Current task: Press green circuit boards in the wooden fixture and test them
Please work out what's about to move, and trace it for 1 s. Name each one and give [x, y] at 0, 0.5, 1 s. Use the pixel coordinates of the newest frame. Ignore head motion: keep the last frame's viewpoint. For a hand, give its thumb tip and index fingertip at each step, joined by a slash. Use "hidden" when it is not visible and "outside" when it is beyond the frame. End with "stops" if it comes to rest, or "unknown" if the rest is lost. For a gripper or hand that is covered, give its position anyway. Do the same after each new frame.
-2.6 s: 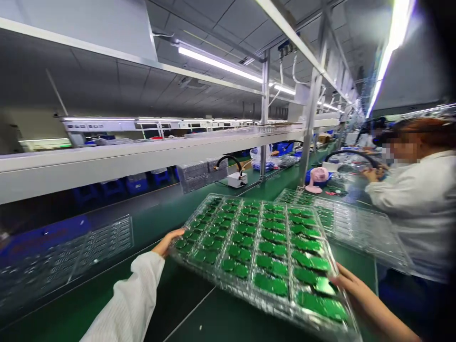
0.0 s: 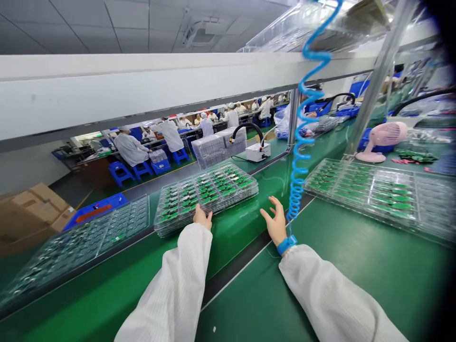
stack of clear trays of green circuit boards: [204, 197] [207, 190] [210, 183]
right hand: [261, 208]/[267, 197] [260, 212]/[258, 204] [260, 212]/[256, 205]

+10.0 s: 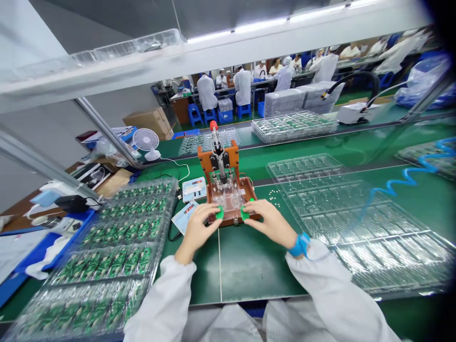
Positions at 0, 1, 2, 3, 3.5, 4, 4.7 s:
red-handled fixture lever: [213, 126] [213, 126] [214, 128] [218, 170] [221, 170] stops
green oval circuit board: [244, 213] [235, 203] [234, 202] hidden hidden hidden hidden
left hand: [221, 220]/[222, 214] [222, 211]/[222, 205] [237, 242]/[244, 234] [236, 242]/[244, 234] [201, 210]/[198, 196] [200, 221]/[198, 194] [197, 224]/[194, 195]
right hand: [245, 221]/[242, 214] [235, 207]/[233, 203] [219, 113]/[222, 118] [223, 190]/[208, 178] [224, 189]/[210, 182] stops

